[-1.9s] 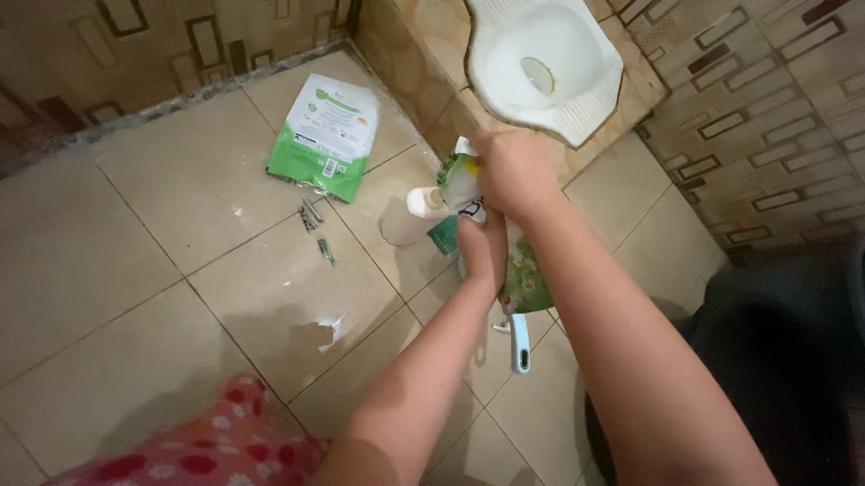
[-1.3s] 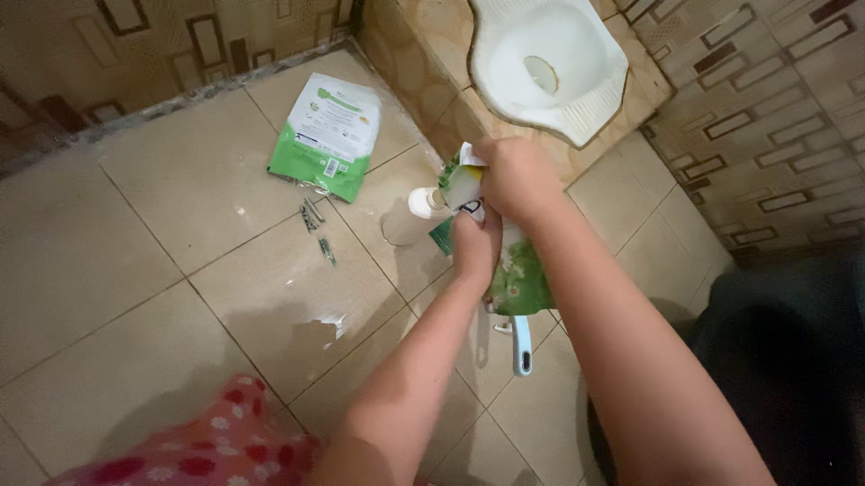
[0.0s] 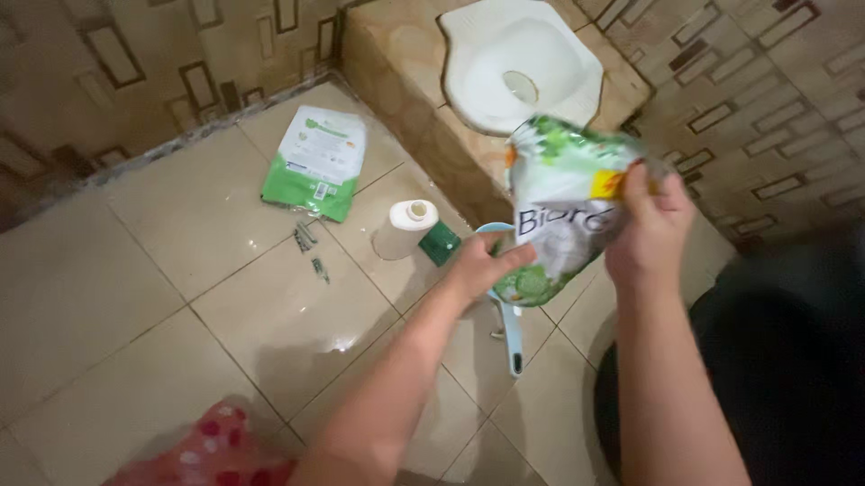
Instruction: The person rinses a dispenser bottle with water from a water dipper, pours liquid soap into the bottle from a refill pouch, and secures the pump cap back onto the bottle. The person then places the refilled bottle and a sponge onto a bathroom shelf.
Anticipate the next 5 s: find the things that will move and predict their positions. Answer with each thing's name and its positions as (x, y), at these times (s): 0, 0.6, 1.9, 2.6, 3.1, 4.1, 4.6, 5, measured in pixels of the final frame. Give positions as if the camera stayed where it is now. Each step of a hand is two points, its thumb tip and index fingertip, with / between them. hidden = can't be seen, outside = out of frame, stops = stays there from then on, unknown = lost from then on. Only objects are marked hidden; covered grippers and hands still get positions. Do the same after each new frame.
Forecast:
green and white Bioré soap refill pouch: (561, 219) (605, 149) (589, 184) (574, 193) (549, 200) (535, 187) (529, 188) (528, 188)
left hand: (526, 247)/(526, 239) (582, 199)/(576, 195) (556, 153)/(573, 148) (518, 161)/(514, 150) (483, 176)/(491, 171) (498, 174)/(498, 176) (491, 175)/(494, 173) (490, 173)/(495, 173)
right hand: (636, 169)/(630, 165) (638, 184)/(637, 169) (638, 226)/(641, 216) (618, 237)/(660, 223) (607, 216)/(617, 206) (596, 213)/(603, 202) (588, 220)/(592, 201) (586, 227)/(591, 206)

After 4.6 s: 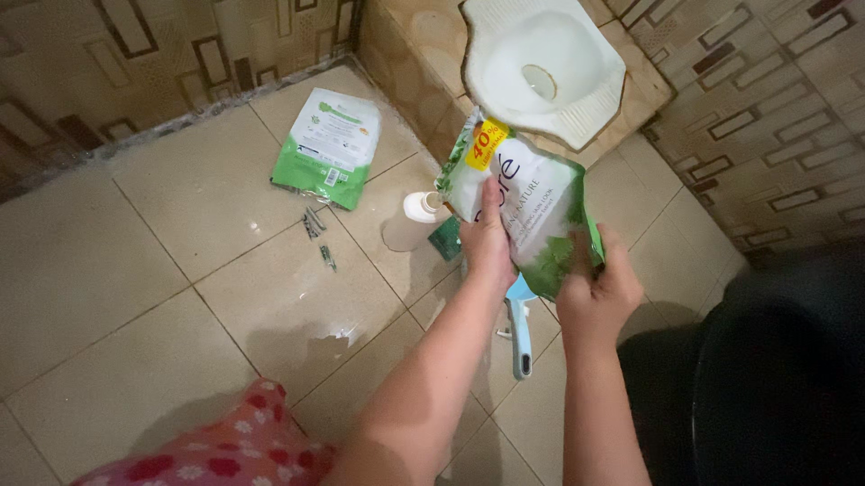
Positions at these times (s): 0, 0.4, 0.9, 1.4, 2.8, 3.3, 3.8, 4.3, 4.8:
green and white Bioré soap refill pouch: (524, 204) (524, 204) (521, 203) (521, 199) (518, 197) (516, 196) (522, 204) (544, 216) (539, 215)
left hand: (486, 185)/(492, 181) (486, 183)/(492, 181) (486, 179)/(497, 174) (482, 175)/(504, 177) (478, 174)/(507, 168) (478, 175)/(498, 167) (473, 179)/(492, 174) stops
right hand: (584, 247)/(590, 228) (580, 253)/(588, 232) (576, 252)/(584, 231) (577, 257)/(579, 230) (571, 260)/(566, 230) (561, 255)/(561, 228) (580, 243)/(587, 233) (609, 242)/(618, 229) (593, 245)/(593, 239)

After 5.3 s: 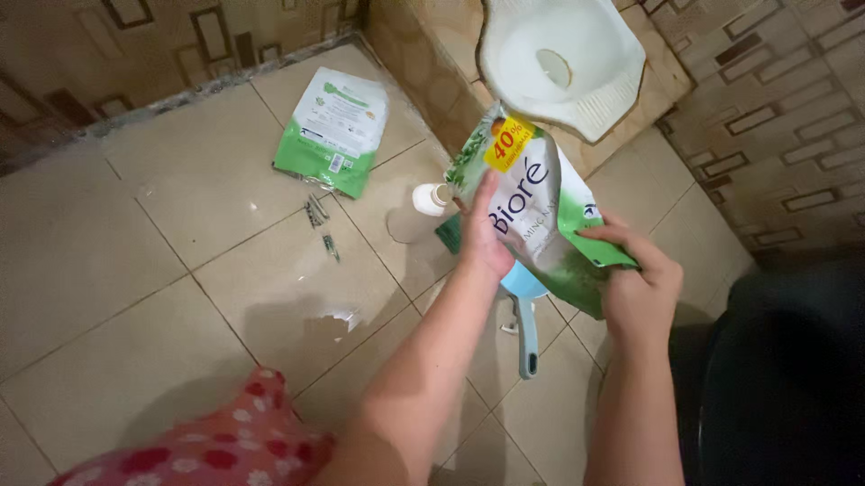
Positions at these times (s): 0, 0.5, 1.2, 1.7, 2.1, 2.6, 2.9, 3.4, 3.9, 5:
green and white Bioré soap refill pouch: (541, 211) (533, 206) (527, 204) (525, 205) (526, 207) (524, 210) (524, 208) (521, 208) (520, 211) (509, 207)
left hand: (493, 176)/(504, 164) (493, 176)/(502, 164) (498, 176)/(508, 165) (493, 176)/(525, 169) (491, 176)/(520, 168) (491, 178)/(519, 168) (498, 178)/(509, 167) (492, 178)/(509, 168) (496, 175)/(514, 172) (485, 177)/(518, 182)
right hand: (612, 268)/(588, 236) (597, 252)/(582, 231) (563, 237)/(568, 230) (536, 247)/(562, 233) (532, 232)/(560, 182) (505, 239)/(558, 139) (509, 235)/(549, 146) (511, 230)/(541, 150) (513, 217)/(531, 162) (512, 217)/(510, 174)

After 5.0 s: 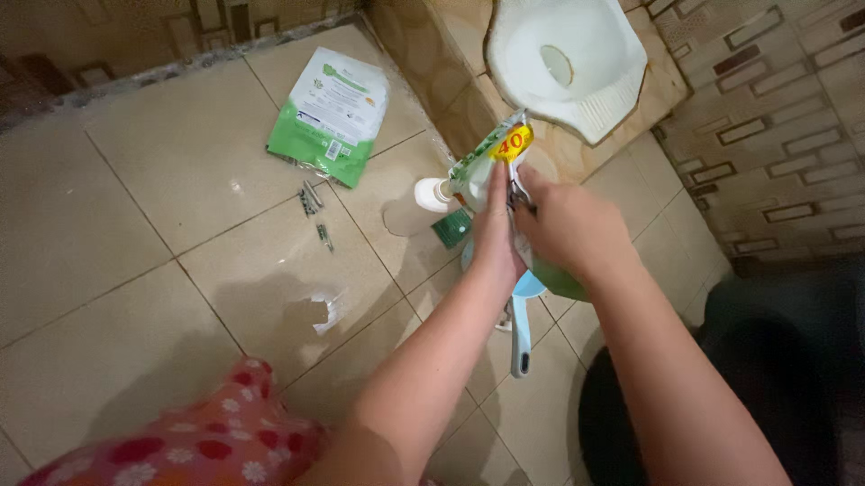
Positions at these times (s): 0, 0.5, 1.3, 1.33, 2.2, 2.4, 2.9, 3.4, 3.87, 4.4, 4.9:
green and white Bioré soap refill pouch: (518, 203) (514, 200) (508, 196) (508, 196) (504, 195) (507, 194) (552, 213) (618, 233) (711, 182) (730, 207) (728, 206)
left hand: (495, 169)/(526, 178) (488, 168)/(519, 173) (485, 168)/(525, 171) (484, 168)/(524, 172) (480, 169)/(523, 161) (481, 173)/(522, 160) (516, 159)/(528, 164) (621, 191)/(605, 189) (640, 227)/(643, 187) (636, 292)/(645, 257) (630, 270)/(619, 252)
right hand: (522, 213)/(523, 168) (521, 212)/(519, 176) (510, 215)/(518, 191) (510, 215)/(518, 191) (509, 215)/(518, 191) (510, 216)/(521, 193) (567, 228)/(590, 189) (620, 263)/(619, 249) (672, 295)/(688, 252) (656, 294)/(669, 272) (644, 279)/(655, 267)

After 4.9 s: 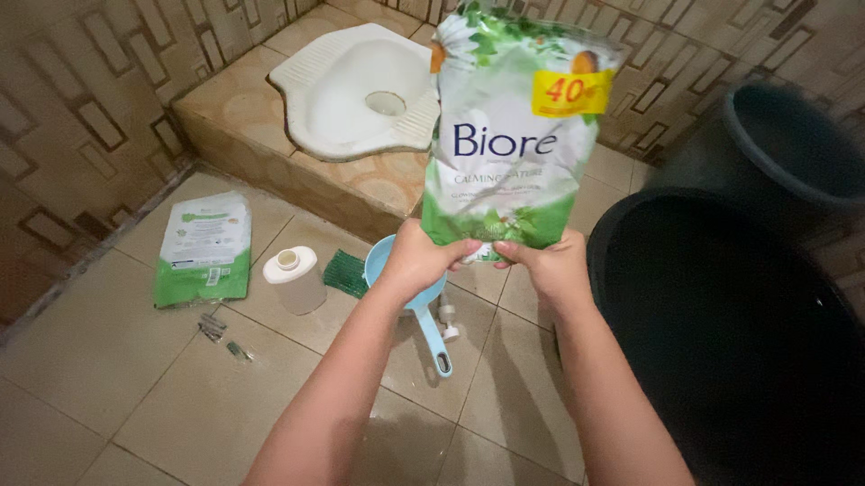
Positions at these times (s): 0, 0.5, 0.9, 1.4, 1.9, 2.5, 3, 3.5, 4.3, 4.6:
green and white Bioré soap refill pouch: (511, 151) (488, 164) (496, 187) (485, 208) (425, 271) (391, 306) (382, 319) (387, 344) (386, 321) (387, 311)
left hand: (476, 248)/(468, 237) (465, 260)/(462, 226) (464, 260)/(469, 234) (453, 256)/(458, 229) (409, 307)/(416, 276) (355, 313)/(373, 303) (363, 307)/(370, 305) (367, 323)/(371, 302) (340, 293)/(352, 287) (344, 292)/(354, 284)
right hand: (496, 246)/(502, 230) (502, 260)/(507, 229) (501, 262)/(502, 236) (507, 254)/(508, 229) (441, 293)/(430, 251) (391, 281)/(386, 272) (367, 294)/(365, 276) (374, 278)/(357, 264) (349, 278)/(342, 272) (346, 279)/(344, 266)

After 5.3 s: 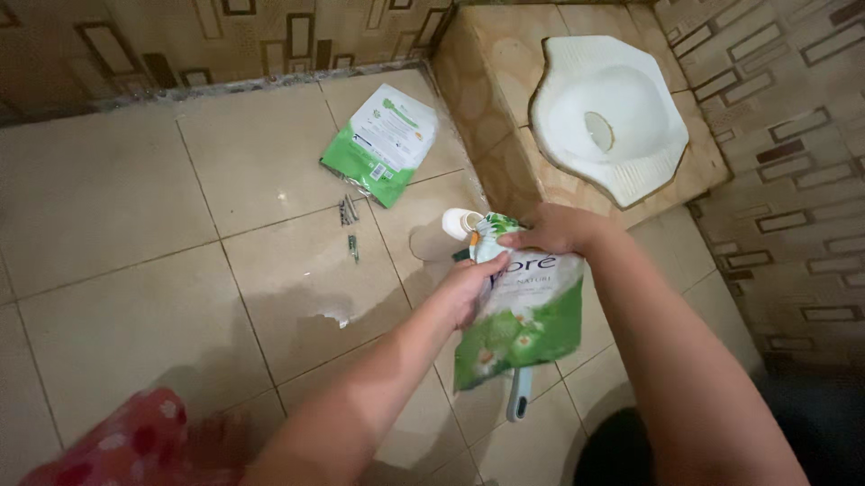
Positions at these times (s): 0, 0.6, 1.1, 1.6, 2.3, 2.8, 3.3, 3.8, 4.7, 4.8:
green and white Bioré soap refill pouch: (522, 297) (517, 289) (518, 286) (522, 286) (515, 291) (514, 297) (510, 303) (512, 309) (519, 321) (541, 311)
left hand: (505, 257)/(509, 263) (505, 252)/(512, 264) (506, 250)/(512, 261) (506, 248)/(508, 260) (496, 241)/(505, 245) (496, 243)/(505, 258) (495, 246)/(505, 259) (478, 233)/(495, 246) (492, 233)/(500, 249) (499, 228)/(505, 235)
right hand: (502, 243)/(523, 245) (500, 232)/(531, 245) (500, 234)/(532, 245) (500, 238)/(531, 246) (502, 246)/(527, 248) (502, 239)/(512, 243) (507, 244)/(508, 230) (501, 235)/(509, 226) (533, 213)/(575, 171) (600, 236)/(637, 219)

